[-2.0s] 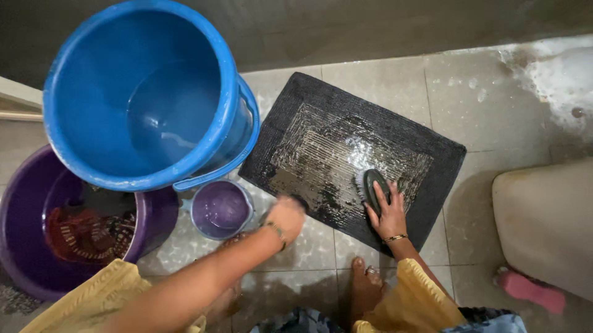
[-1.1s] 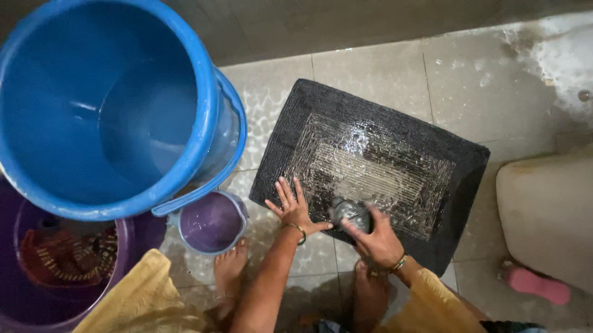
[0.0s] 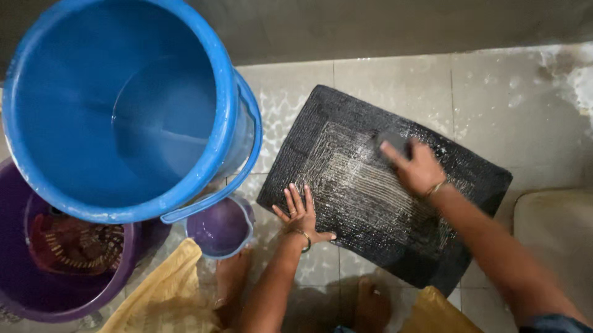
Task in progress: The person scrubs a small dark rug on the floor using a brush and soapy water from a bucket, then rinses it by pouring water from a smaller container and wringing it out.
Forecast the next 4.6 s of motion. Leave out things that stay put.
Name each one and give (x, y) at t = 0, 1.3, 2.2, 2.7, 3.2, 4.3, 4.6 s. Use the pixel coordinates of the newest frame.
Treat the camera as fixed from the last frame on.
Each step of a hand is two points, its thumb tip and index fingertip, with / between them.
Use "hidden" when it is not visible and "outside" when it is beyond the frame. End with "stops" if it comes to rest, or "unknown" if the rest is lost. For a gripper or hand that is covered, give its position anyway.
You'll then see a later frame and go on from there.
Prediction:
dark rug with beige center: (382, 187) (382, 187) (382, 187) (382, 187) (382, 187) (394, 200) (387, 198)
black scrub brush: (393, 146) (363, 135) (281, 216) (284, 177) (331, 106) (313, 150) (369, 120)
left hand: (334, 241)/(302, 187) (331, 239)/(292, 193) (307, 230)/(267, 206) (305, 231)/(267, 207) (305, 230)/(267, 205) (324, 204)/(297, 171) (324, 205)/(295, 168)
right hand: (375, 151)/(392, 153) (357, 149)/(364, 123) (274, 224)/(278, 206) (274, 179)/(297, 187) (330, 127)/(325, 96) (315, 174)/(307, 149) (360, 139)/(356, 114)

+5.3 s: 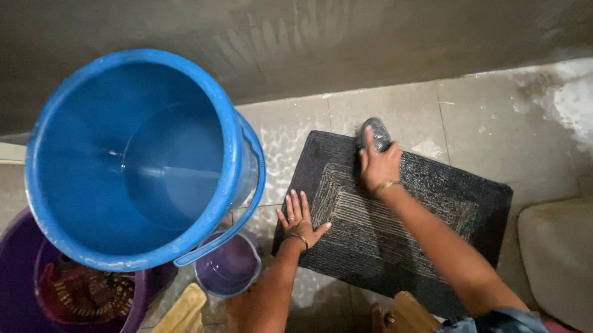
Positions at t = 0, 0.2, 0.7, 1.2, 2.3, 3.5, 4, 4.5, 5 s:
black scrub brush: (374, 135) (340, 180) (381, 177) (476, 185) hidden outside stops
left hand: (330, 225)/(300, 191) (330, 224)/(299, 191) (328, 222)/(297, 190) (326, 224)/(295, 192) outside outside outside outside/(293, 303) outside/(306, 286)
right hand: (359, 155)/(361, 130) (341, 196)/(335, 173) (375, 187)/(385, 173) (457, 196)/(475, 175) (561, 320)/(557, 292) outside/(560, 328) (387, 286)/(389, 272) (458, 295)/(497, 315) (454, 274)/(469, 257)

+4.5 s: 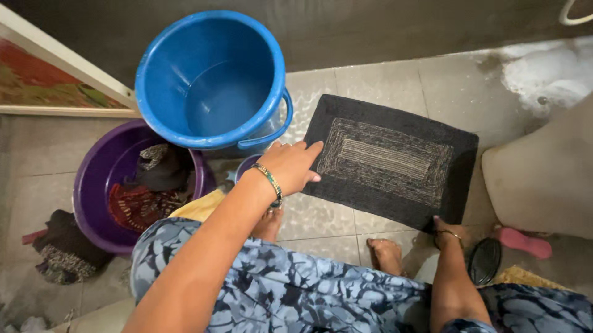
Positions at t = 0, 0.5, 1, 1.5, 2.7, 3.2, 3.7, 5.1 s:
dark rug with beige center: (386, 160) (382, 161) (357, 156) (354, 160) (410, 208) (423, 168) (468, 96) (403, 124)
left hand: (318, 178)/(319, 146) (322, 175)/(326, 141) (333, 170)/(339, 131) (355, 168)/(348, 120) (375, 168)/(377, 120) (355, 98)/(379, 85) (363, 42)/(383, 35) (344, 93)/(357, 84)
right hand: (433, 215)/(463, 230) (428, 193)/(439, 181) (389, 158)/(394, 141) (383, 153)/(379, 139) (482, 194)/(486, 176) (561, 117)/(583, 83) (583, 114)/(591, 101) (485, 119)/(479, 112)

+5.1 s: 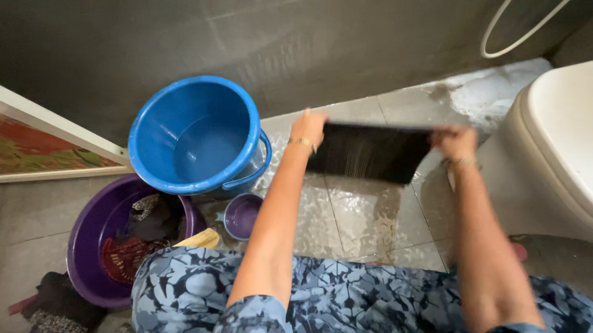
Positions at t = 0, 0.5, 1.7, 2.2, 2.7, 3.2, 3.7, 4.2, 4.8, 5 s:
dark rug with beige center: (371, 151) (384, 118) (370, 169) (361, 169) (365, 163) stops
black scrub brush: (462, 263) (462, 263) (462, 263) (462, 263) (462, 263) (462, 263) (462, 263) (462, 263) (417, 219) (405, 207)
small blue-purple plastic mug: (245, 216) (245, 216) (245, 216) (246, 220) (296, 220) (282, 206) (240, 221) stops
left hand: (315, 130)/(325, 122) (321, 130)/(336, 119) (307, 228)/(312, 218) (237, 226)/(222, 216) (279, 214)/(275, 206) (262, 208)/(255, 206) (228, 236)/(224, 241) (255, 209)/(238, 205) (314, 228)/(311, 211) (322, 225)/(322, 207)
right hand: (440, 138)/(434, 133) (464, 148)/(461, 133) (409, 232)/(408, 225) (387, 224)/(385, 219) (349, 237)/(343, 230) (352, 207)/(349, 204) (391, 194)/(388, 190) (468, 219)/(458, 202) (360, 259)/(359, 252) (366, 254)/(365, 246)

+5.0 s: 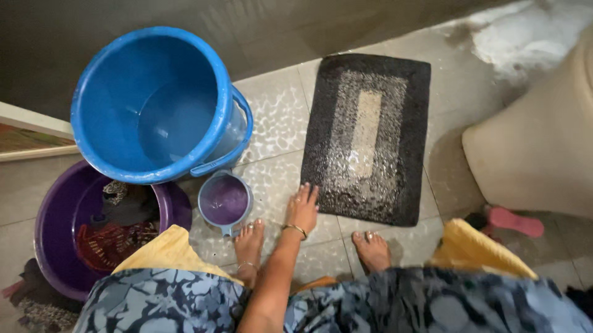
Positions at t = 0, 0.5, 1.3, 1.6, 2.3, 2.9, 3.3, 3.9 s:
black scrub brush: (410, 194) (383, 161) (323, 152) (313, 150) (311, 127) (332, 166) (332, 171) (344, 180)
left hand: (315, 207)/(314, 187) (330, 180)/(327, 162) (304, 187)/(284, 173) (304, 187)/(284, 172) (304, 187)/(284, 173) (302, 184)/(295, 182) (309, 185)/(299, 182) (310, 184)/(301, 184)
right hand: (364, 238)/(363, 228) (386, 185)/(381, 163) (334, 173)/(321, 157) (317, 167)/(326, 155) (314, 145)/(318, 134) (329, 189)/(333, 164) (334, 193)/(338, 169) (343, 198)/(350, 178)

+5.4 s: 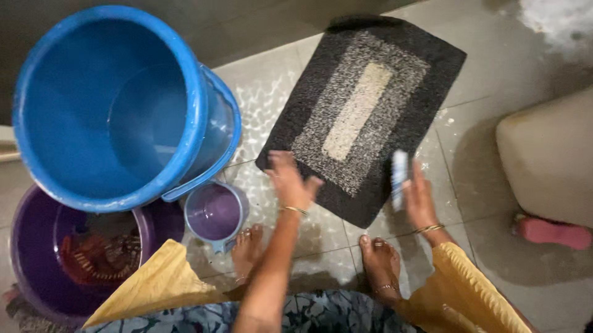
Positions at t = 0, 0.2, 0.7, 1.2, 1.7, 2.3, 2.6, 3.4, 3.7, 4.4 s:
dark rug with beige center: (358, 113) (356, 110) (356, 110) (356, 110) (356, 110) (381, 120) stops
black scrub brush: (400, 179) (356, 196) (363, 171) (377, 121) (384, 113) (412, 128) (345, 162) (374, 116) (361, 123) (338, 138)
left hand: (322, 183)/(285, 157) (351, 217)/(312, 170) (349, 217)/(313, 167) (349, 217)/(313, 168) (348, 219)/(312, 171) (348, 199)/(315, 164) (337, 201)/(295, 154) (333, 200)/(295, 154) stops
right hand: (406, 185)/(414, 163) (362, 210)/(353, 191) (362, 186)/(369, 160) (378, 142)/(361, 126) (377, 132)/(369, 112) (400, 141)/(413, 121) (342, 166)/(353, 153) (368, 133)/(363, 117) (350, 136)/(361, 118) (342, 158)/(328, 139)

